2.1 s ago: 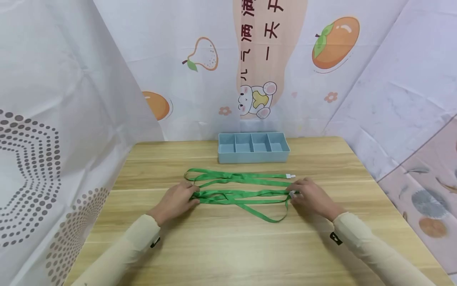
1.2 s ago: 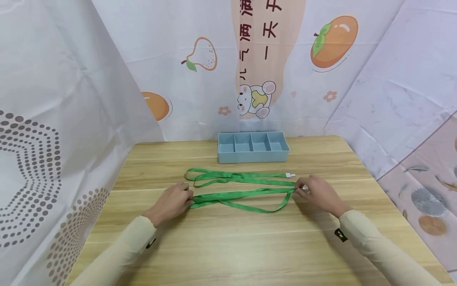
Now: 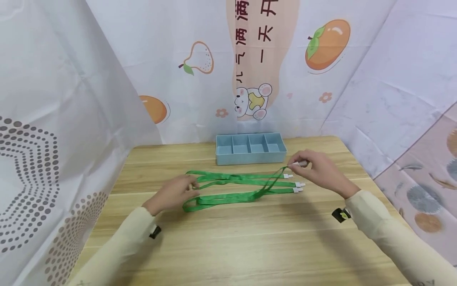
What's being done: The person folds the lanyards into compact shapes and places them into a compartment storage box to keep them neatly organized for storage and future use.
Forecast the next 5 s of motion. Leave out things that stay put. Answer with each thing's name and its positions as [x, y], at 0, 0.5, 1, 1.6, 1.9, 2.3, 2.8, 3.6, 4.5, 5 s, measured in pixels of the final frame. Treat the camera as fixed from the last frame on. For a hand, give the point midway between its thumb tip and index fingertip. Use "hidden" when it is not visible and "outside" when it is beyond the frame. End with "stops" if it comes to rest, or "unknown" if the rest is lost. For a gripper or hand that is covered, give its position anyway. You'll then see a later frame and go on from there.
green lanyard with white clip: [244, 199] [248, 194] [255, 177] [254, 162] [263, 148] [277, 140] [286, 139] [283, 139] [266, 137] [266, 134]
left hand: [199, 193] [264, 171] [264, 168] [257, 167] [251, 174] [245, 186] [243, 197] [232, 195] [267, 148] [263, 156]
right hand: [290, 168] [269, 154] [271, 133] [282, 103] [299, 93] [316, 88] [336, 79] [331, 83] [285, 78] [275, 75]

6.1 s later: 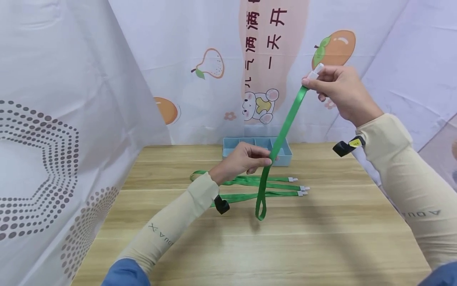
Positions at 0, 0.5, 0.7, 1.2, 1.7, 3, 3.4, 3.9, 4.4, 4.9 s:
green lanyard with white clip: [278, 144] [283, 143] [283, 142] [273, 144] [265, 149] [263, 151] stops
left hand: [272, 161] [275, 165] [276, 162] [269, 153] [266, 133] [266, 124] [264, 125] [266, 129] [268, 130] [268, 132]
right hand: [309, 83] [308, 82] [307, 82] [303, 101] [274, 154] [255, 179] [257, 185] [259, 191] [265, 165] [262, 160]

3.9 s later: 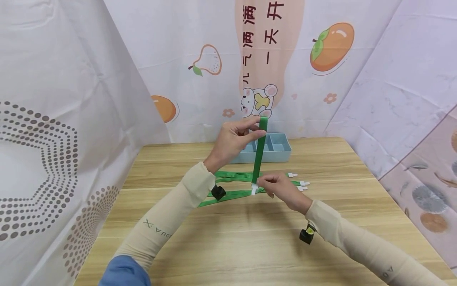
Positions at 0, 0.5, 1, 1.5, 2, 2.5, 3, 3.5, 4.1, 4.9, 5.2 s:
green lanyard with white clip: [259, 152] [262, 147] [262, 150] [263, 151] [269, 145] [271, 143] [271, 140] [271, 140] [267, 145] [260, 152] [259, 153]
left hand: [264, 125] [265, 126] [266, 128] [262, 138] [261, 156] [264, 151] [270, 154] [271, 156] [266, 159] [261, 163] [258, 160]
right hand: [259, 187] [264, 162] [260, 157] [263, 150] [273, 132] [275, 128] [272, 126] [273, 123] [271, 131] [260, 150] [259, 146]

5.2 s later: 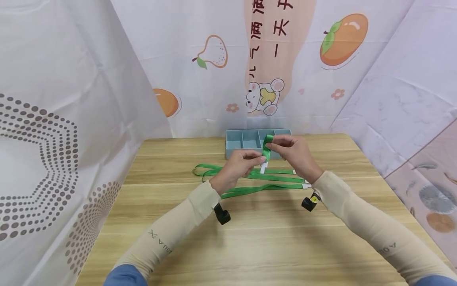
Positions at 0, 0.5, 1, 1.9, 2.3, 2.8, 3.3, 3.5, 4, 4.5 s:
left hand: [265, 158] [267, 155] [267, 154] [264, 152] [263, 154] [258, 158] [229, 147] [226, 148] stops
right hand: [267, 144] [270, 145] [272, 147] [266, 153] [266, 153] [263, 157] [268, 159] [267, 160] [268, 164] [268, 164]

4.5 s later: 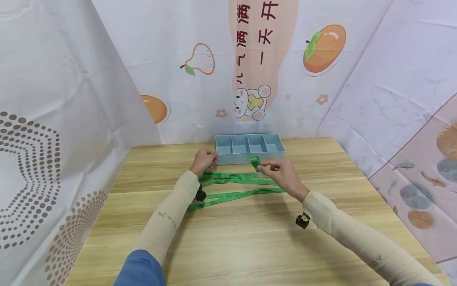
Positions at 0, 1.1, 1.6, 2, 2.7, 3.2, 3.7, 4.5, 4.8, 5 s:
green lanyard with white clip: [256, 163] [263, 141] [266, 135] [271, 134] [270, 141] [270, 145] stops
right hand: [257, 168] [265, 146] [268, 139] [273, 138] [273, 145] [272, 147] [276, 147] [272, 146] [273, 141] [275, 145]

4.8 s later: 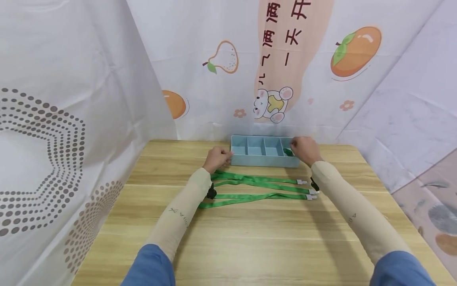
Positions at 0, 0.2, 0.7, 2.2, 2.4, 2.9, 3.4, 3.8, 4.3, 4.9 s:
green lanyard with white clip: [254, 197] [254, 197] [254, 197] [257, 200] [261, 198] [264, 186] [269, 179] [302, 179] [279, 161] [281, 151]
left hand: [231, 156] [231, 157] [226, 165] [217, 202] [211, 199] [209, 189] [213, 196] [233, 185] [276, 154] [276, 147]
right hand: [292, 145] [293, 149] [292, 173] [313, 199] [320, 191] [325, 182] [325, 151] [311, 134] [297, 115] [296, 95]

